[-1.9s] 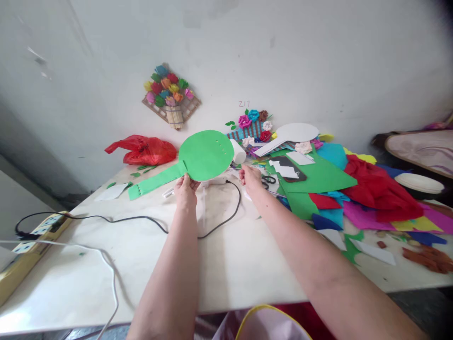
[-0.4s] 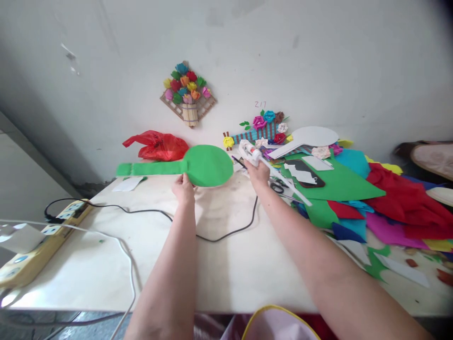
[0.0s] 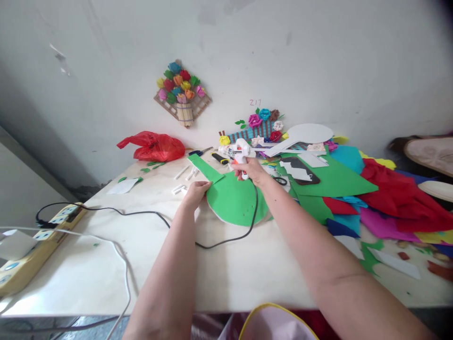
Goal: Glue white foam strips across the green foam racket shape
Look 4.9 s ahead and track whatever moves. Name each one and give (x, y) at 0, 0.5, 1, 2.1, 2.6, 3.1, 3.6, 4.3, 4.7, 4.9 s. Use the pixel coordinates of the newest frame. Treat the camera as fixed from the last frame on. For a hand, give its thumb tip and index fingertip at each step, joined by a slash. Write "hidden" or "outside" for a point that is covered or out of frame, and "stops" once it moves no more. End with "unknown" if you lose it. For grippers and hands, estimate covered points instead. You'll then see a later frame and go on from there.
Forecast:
white hot glue gun: (241, 154) (235, 169) (237, 167) (239, 175) (238, 174) (237, 173) (242, 173) stops
right hand: (232, 165)/(234, 165) (229, 178)/(230, 178) (231, 178)/(232, 178) (239, 183)/(243, 185) (236, 183)/(242, 186) (234, 183)/(242, 184) (238, 183)/(250, 185) (239, 181)/(249, 184) (236, 181)/(244, 184) (239, 179)/(248, 183)

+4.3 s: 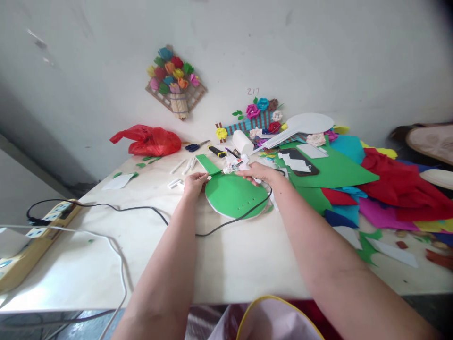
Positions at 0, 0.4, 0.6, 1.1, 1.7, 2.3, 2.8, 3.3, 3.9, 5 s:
right hand: (236, 174)/(246, 176) (232, 174)/(241, 177) (236, 172)/(245, 176) (229, 176)/(236, 177) (227, 175)/(234, 178) (228, 175)/(234, 175) (230, 173)/(237, 174) (230, 172)/(240, 175) (235, 169)/(247, 173) (233, 169)/(243, 175)

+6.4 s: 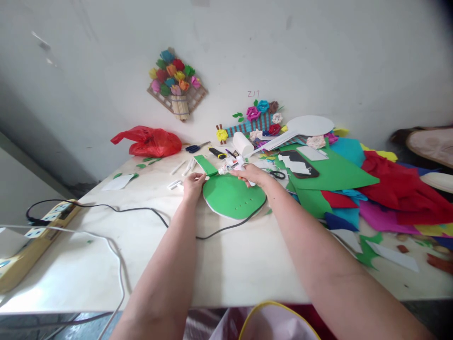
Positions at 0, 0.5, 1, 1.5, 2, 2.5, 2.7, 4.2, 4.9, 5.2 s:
white hot glue gun: (235, 166) (238, 165) (238, 165) (237, 166) (239, 164) (238, 163) (237, 163) (244, 151) (236, 157) (235, 157)
left hand: (207, 174)/(205, 177) (206, 173)/(204, 177) (207, 173)/(204, 177) (207, 173)/(205, 177) (208, 176)/(206, 178) (212, 179)/(205, 174) (211, 179)/(205, 174) (204, 172)/(196, 161) (208, 172)/(208, 172) (209, 174)/(207, 171)
right hand: (230, 172)/(240, 178) (233, 171)/(242, 176) (234, 169)/(243, 176) (232, 172)/(241, 177) (235, 168)/(241, 176) (233, 168)/(240, 175) (233, 166)/(238, 173) (239, 167)/(240, 162) (233, 169)/(235, 162) (233, 169)/(235, 163)

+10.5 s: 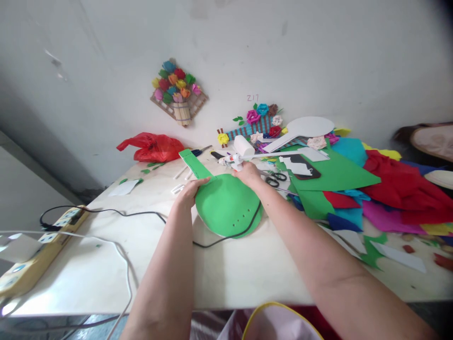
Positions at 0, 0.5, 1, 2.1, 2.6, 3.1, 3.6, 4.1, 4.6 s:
white hot glue gun: (235, 161) (231, 164) hidden (236, 161) (238, 161) (241, 159) (243, 157) stops
left hand: (211, 182)/(212, 181) (212, 182)/(211, 181) (209, 178)/(211, 179) (209, 183)/(210, 182) (190, 167)/(201, 184) (193, 171)/(191, 182) (203, 182)/(203, 184) (197, 179)/(200, 183) (179, 171)/(181, 177)

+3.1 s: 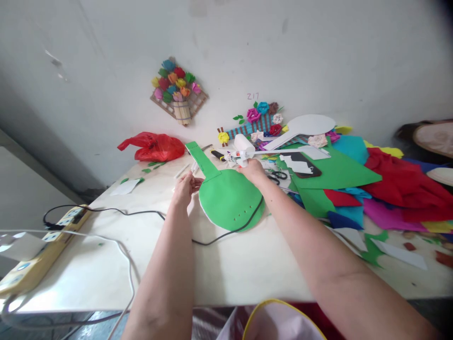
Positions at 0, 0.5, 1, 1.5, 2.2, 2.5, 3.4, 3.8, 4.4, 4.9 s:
green foam racket shape: (226, 193) (226, 193) (226, 193) (226, 193) (227, 196) (223, 201) (221, 201) (222, 196) (207, 173) (209, 174)
white hot glue gun: (241, 158) (244, 155) (243, 155) (245, 155) (235, 163) (232, 164) (230, 165) (234, 160) (248, 149) (249, 154)
left hand: (193, 171)/(192, 181) (204, 181)/(203, 183) (197, 178)/(201, 182) (180, 170)/(182, 176) (202, 178)/(205, 180) (195, 174)/(197, 178) (175, 168)/(189, 179) (208, 183)/(209, 184) (188, 171)/(189, 175) (174, 169)/(192, 172)

